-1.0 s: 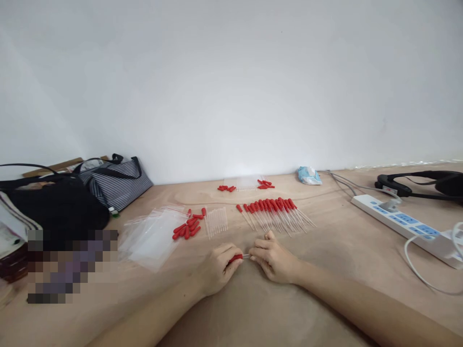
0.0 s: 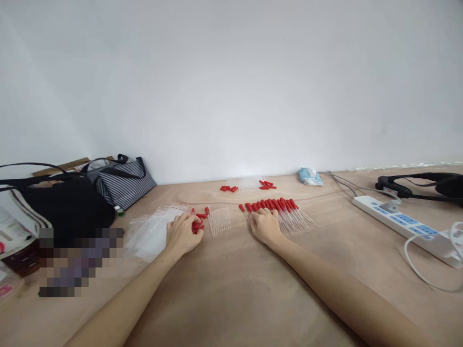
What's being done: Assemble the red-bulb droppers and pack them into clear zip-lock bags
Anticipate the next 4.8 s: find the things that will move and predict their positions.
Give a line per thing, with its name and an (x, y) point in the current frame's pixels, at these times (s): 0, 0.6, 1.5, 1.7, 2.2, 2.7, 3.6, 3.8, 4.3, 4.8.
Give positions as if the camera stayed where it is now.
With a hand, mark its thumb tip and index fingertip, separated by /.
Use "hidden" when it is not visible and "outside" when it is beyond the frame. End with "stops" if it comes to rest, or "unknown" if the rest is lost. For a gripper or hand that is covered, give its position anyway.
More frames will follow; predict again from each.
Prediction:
red rubber bulb: hidden (209, 224) (237, 246) (236, 245) (241, 256) (239, 253) hidden hidden hidden hidden
clear dropper tube: hidden hidden (252, 244) (250, 245) (252, 254) (249, 253) hidden hidden hidden hidden
red rubber bulb: hidden hidden hidden hidden hidden hidden (196, 225) (197, 223) (230, 238) (240, 244)
clear dropper tube: hidden hidden hidden hidden hidden hidden hidden hidden (255, 233) (252, 243)
left hand: (199, 228)/(199, 226) (208, 227)/(210, 229) (241, 248)/(245, 246) (241, 247)/(244, 246) (244, 257)/(246, 261) (244, 255)/(246, 257) (199, 226)/(197, 224) (198, 225)/(198, 225) (226, 239)/(233, 234) (238, 243)/(243, 247)
right hand: (252, 218)/(254, 221) (230, 217)/(231, 217) (262, 246)/(258, 250) (258, 248)/(256, 253) (261, 253)/(258, 258) (254, 254)/(253, 259) (237, 213)/(239, 214) (231, 218)/(232, 216) (260, 236)/(257, 240) (261, 247)/(256, 248)

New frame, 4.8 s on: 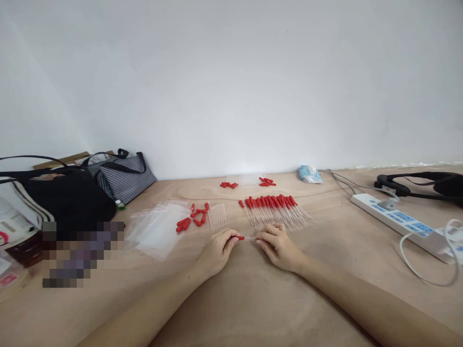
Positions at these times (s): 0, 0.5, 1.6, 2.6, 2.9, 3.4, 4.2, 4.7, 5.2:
red rubber bulb: hidden hidden hidden (199, 216) (218, 222) (235, 241) (237, 245) (237, 244) (261, 196)
clear dropper tube: hidden hidden hidden hidden (226, 207) (252, 236) (248, 245) (247, 243) (266, 205)
left hand: (238, 238)/(242, 241) (239, 242)/(243, 246) (232, 239)/(231, 228) (203, 216)/(200, 217) (216, 226)/(220, 221) (240, 241)/(242, 244) (241, 244)/(243, 250) (242, 246)/(244, 249) (206, 226)/(198, 221)
right hand: (260, 242)/(255, 243) (257, 245)/(252, 248) (259, 232)/(253, 232) (225, 213)/(227, 210) (229, 213)/(229, 213) (263, 240)/(253, 237) (258, 244)/(252, 247) (251, 246)/(246, 247) (270, 207)/(265, 203)

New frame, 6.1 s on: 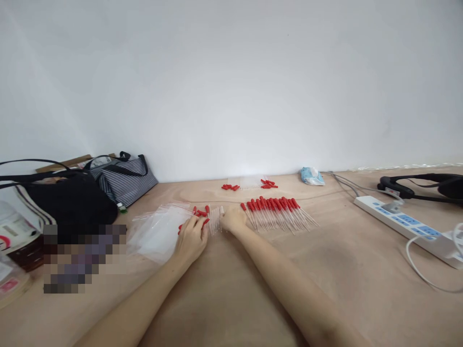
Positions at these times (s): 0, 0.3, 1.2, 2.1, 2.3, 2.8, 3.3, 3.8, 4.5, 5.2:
red rubber bulb: (205, 222) (231, 237) (242, 250) (248, 204) hidden hidden hidden hidden hidden hidden
clear dropper tube: (222, 213) (252, 227) (251, 248) (253, 214) hidden hidden hidden hidden hidden hidden
red rubber bulb: (207, 208) (207, 208) (207, 208) (207, 208) (207, 208) (205, 206) (214, 215) (235, 238) (235, 242) (239, 252)
clear dropper tube: hidden hidden hidden hidden hidden (220, 214) (232, 210) (247, 237) (244, 242) (247, 252)
left hand: (205, 225)/(208, 220) (233, 237)/(235, 238) (245, 250)/(246, 255) (199, 218)/(199, 214) (201, 209)/(204, 207) (209, 209)/(208, 210) (216, 212)/(214, 213) (234, 241)/(235, 231) (236, 244)/(239, 247) (242, 253)/(245, 258)
right hand: (224, 214)/(226, 217) (256, 230)/(250, 228) (261, 247)/(253, 251) (253, 215)/(251, 209) (250, 211)/(249, 210) (221, 216)/(226, 217) (234, 218)/(235, 219) (256, 244)/(249, 243) (254, 248)/(245, 244) (253, 254)/(251, 261)

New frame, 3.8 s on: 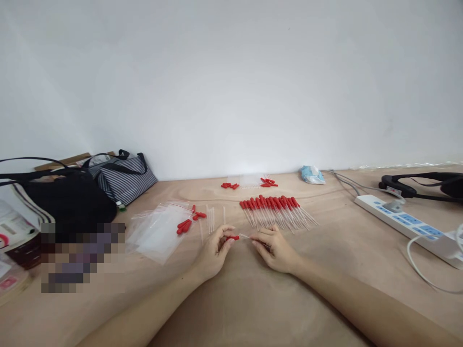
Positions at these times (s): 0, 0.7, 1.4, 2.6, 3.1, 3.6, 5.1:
red rubber bulb: (233, 237) (233, 241) (237, 252) hidden hidden hidden hidden
clear dropper tube: (246, 236) (243, 242) (246, 252) hidden hidden hidden hidden
red rubber bulb: hidden hidden hidden (202, 204) (228, 236) (233, 238) (245, 203)
clear dropper tube: hidden hidden hidden hidden (250, 229) (244, 237) (248, 212)
left hand: (232, 240)/(234, 230) (235, 243)/(238, 246) (240, 252)/(244, 257) (204, 207)/(206, 206) (232, 240)/(225, 239) (235, 243)/(238, 239) (195, 215)/(195, 215)
right hand: (255, 243)/(248, 242) (253, 247)/(244, 243) (252, 253)/(249, 260) (224, 213)/(224, 212) (258, 236)/(251, 234) (252, 242)/(244, 239) (250, 214)/(248, 209)

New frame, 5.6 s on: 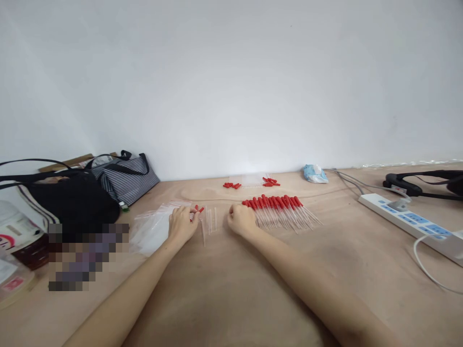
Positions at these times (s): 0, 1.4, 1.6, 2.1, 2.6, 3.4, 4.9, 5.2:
red rubber bulb: (200, 210) (240, 242) (237, 248) (239, 246) (248, 204) hidden hidden hidden
clear dropper tube: hidden (251, 242) (249, 246) (249, 245) (252, 212) hidden hidden hidden
red rubber bulb: (196, 207) (196, 207) (196, 207) (196, 207) (196, 209) (197, 194) (236, 240) (237, 237)
left hand: (198, 213)/(197, 215) (242, 245)/(246, 245) (242, 248)/(244, 251) (243, 248)/(246, 250) (194, 211)/(193, 211) (198, 197)/(197, 201) (241, 242)/(245, 240) (240, 241)/(245, 239)
right hand: (232, 214)/(232, 213) (259, 245)/(251, 244) (258, 248)/(255, 253) (255, 250)/(248, 251) (255, 213)/(252, 212) (243, 215)/(242, 215) (255, 243)/(254, 244) (257, 241)/(256, 244)

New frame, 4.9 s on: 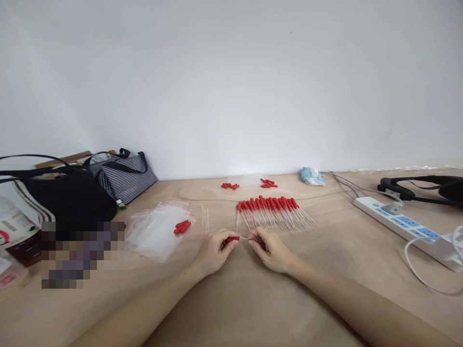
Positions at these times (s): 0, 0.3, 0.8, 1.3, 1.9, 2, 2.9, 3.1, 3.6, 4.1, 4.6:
red rubber bulb: (232, 239) (233, 237) (234, 245) (237, 250) hidden hidden hidden hidden hidden hidden hidden
clear dropper tube: (246, 239) (246, 237) (247, 246) (246, 250) (248, 215) hidden hidden hidden hidden hidden hidden
red rubber bulb: hidden hidden hidden hidden hidden hidden (193, 222) (198, 221) (198, 214) (240, 238) (236, 243)
clear dropper tube: hidden hidden hidden hidden hidden hidden hidden (222, 216) (254, 221) (249, 238) (248, 244)
red rubber bulb: hidden hidden hidden hidden hidden hidden (197, 222) (200, 222) (217, 230) (231, 221) (231, 221)
left hand: (237, 241)/(242, 240) (236, 241)/(241, 239) (239, 246)/(242, 250) (241, 250)/(243, 254) (197, 214)/(198, 213) (191, 216)/(190, 216) (202, 228)/(198, 224) (208, 224)/(204, 223) (211, 215)/(212, 215) (238, 235)/(238, 247) (240, 244)/(243, 247)
right hand: (251, 243)/(250, 244) (253, 241)/(252, 243) (254, 246)/(250, 250) (249, 248)/(246, 254) (252, 220)/(249, 217) (251, 220)/(249, 216) unknown

